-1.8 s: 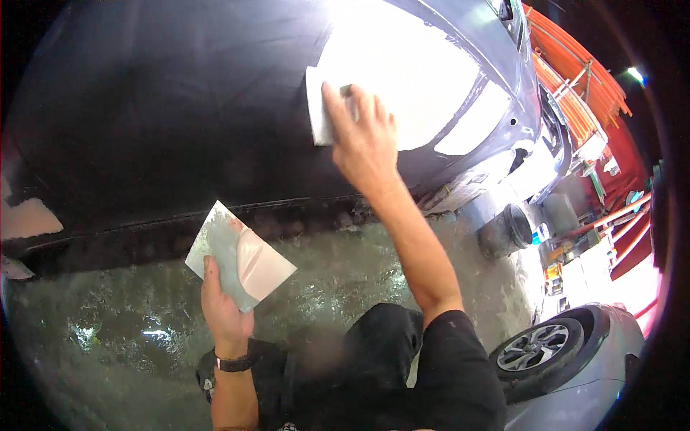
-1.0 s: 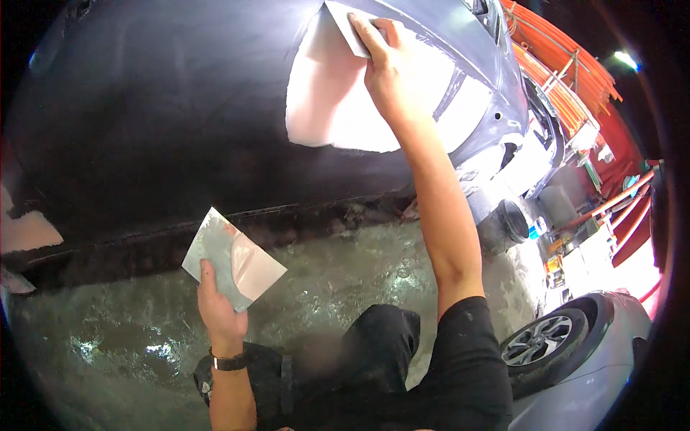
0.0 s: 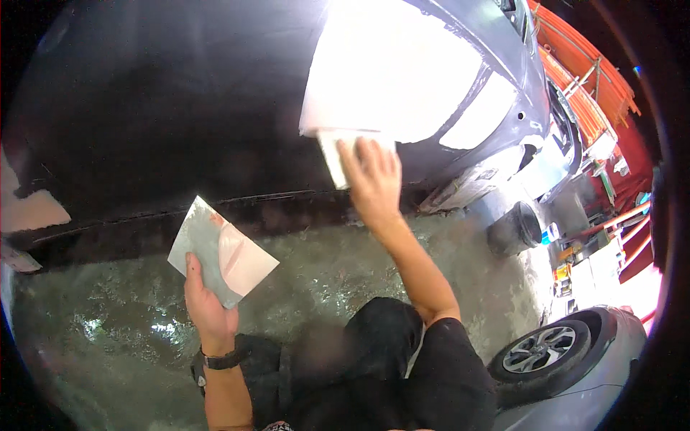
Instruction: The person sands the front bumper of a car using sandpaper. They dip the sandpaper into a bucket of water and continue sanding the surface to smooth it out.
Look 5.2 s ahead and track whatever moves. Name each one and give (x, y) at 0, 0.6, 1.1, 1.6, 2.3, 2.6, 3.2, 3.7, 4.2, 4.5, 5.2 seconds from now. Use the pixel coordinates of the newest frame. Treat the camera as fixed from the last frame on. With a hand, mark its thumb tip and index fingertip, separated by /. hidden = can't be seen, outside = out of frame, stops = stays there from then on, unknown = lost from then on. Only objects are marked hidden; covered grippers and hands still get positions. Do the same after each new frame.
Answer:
metal plate with pink body filler: (221, 252) (235, 247) (232, 250) (239, 245) (234, 249) (235, 249) (237, 249) (235, 248) (253, 235) (271, 237) (230, 241)
metal putty spreader: (353, 156) (381, 23) (319, 147) (402, 49) (325, 116) (348, 157) (373, 36) (318, 156) (346, 228) (322, 248) (428, 42)
left hand: (187, 257)/(205, 238) (200, 249)/(220, 232) (198, 253)/(217, 234) (206, 245)/(225, 225) (199, 250)/(219, 231) unknown
right hand: (356, 168)/(344, 139) (391, 45)/(371, 10) (332, 158)/(313, 133) (414, 78)/(399, 35) (342, 128)/(325, 101) (359, 168)/(345, 143) (392, 57)/(372, 18) (326, 161)/(314, 139) (355, 238)/(340, 219) (330, 269)/(307, 258) (441, 65)/(429, 32)

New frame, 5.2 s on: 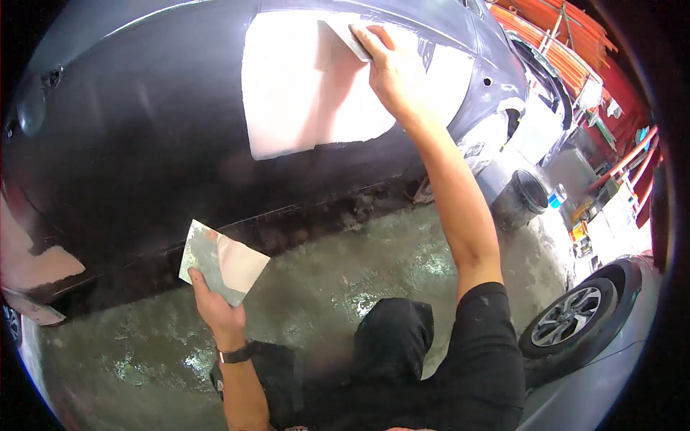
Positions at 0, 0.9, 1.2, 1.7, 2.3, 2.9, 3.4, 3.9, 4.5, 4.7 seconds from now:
metal plate with pink body filler: (222, 262) (228, 265) (229, 268) (223, 269) (228, 266) (227, 270) (230, 266) (249, 251) (237, 254) (232, 258)
metal putty spreader: (355, 38) (346, 45) (332, 97) (323, 163) (360, 35) (326, 127) (316, 178) (316, 240) (311, 267) (393, 89)
left hand: (189, 270)/(205, 252) (195, 272)/(210, 254) (195, 274)/(211, 256) (188, 277)/(203, 258) (193, 273)/(210, 252) (192, 276)/(210, 256) (195, 271)/(212, 250) (220, 255)/(240, 239) (205, 267)/(227, 251) (194, 269)/(209, 251)
right hand: (375, 55)/(351, 28) (360, 59)/(342, 31) (351, 108)/(327, 79) (329, 166)/(316, 150) (377, 58)/(360, 27) (344, 133)/(320, 110) (326, 185)/(310, 166) (334, 246)/(296, 236) (334, 270)/(305, 261) (410, 113)/(385, 85)

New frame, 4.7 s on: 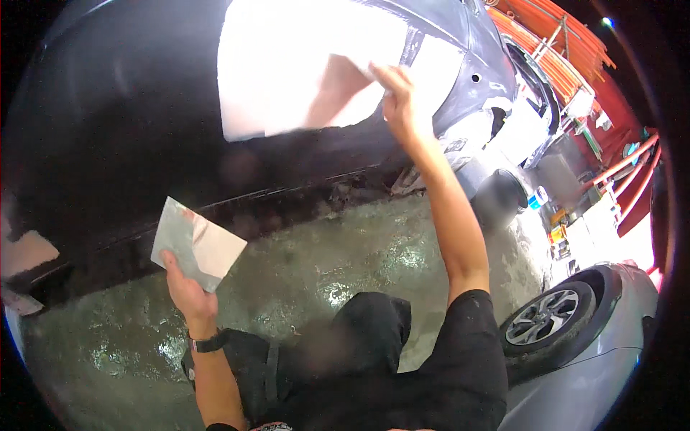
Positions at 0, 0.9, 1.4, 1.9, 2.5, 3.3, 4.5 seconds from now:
metal plate with pink body filler: (197, 244) (195, 256) (190, 254) (197, 249) (198, 253) (229, 241) (197, 243)
metal putty spreader: (372, 73) (349, 95) (338, 142) (380, 28) (331, 116) (272, 233) (404, 40)
left hand: (159, 255)/(175, 236) (158, 261)/(174, 244) (153, 261)/(165, 244) (160, 255)/(176, 237) (163, 257)/(179, 241) (207, 242)/(219, 227) (166, 246)/(180, 234)
right hand: (388, 99)/(364, 69) (364, 105)/(348, 78) (346, 154)/(332, 134) (377, 49)/(381, 23) (343, 121)/(329, 98) (295, 242)/(262, 215) (419, 53)/(408, 31)

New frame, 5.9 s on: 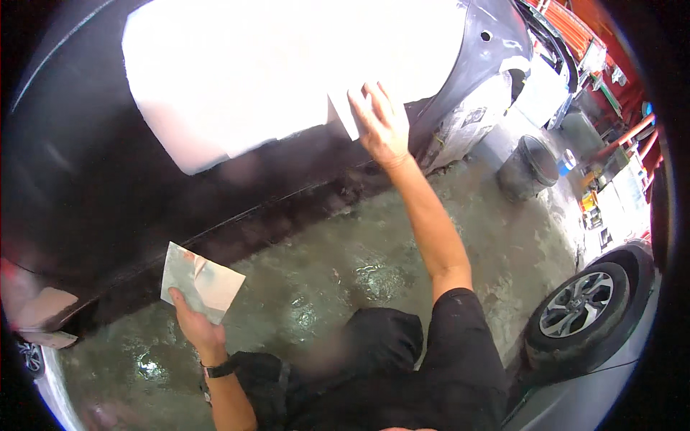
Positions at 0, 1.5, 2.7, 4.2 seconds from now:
metal plate with pink body filler: (201, 282) (206, 276) (237, 260) (293, 264)
metal putty spreader: (355, 110) (358, 91) hidden (410, 12)
left hand: (169, 291)/(184, 274) (175, 281)/(190, 265) (211, 260)/(230, 242) (270, 265)/(286, 269)
right hand: (365, 112)/(350, 93) (371, 94)/(351, 70) (301, 190)/(296, 173) (434, 28)/outside

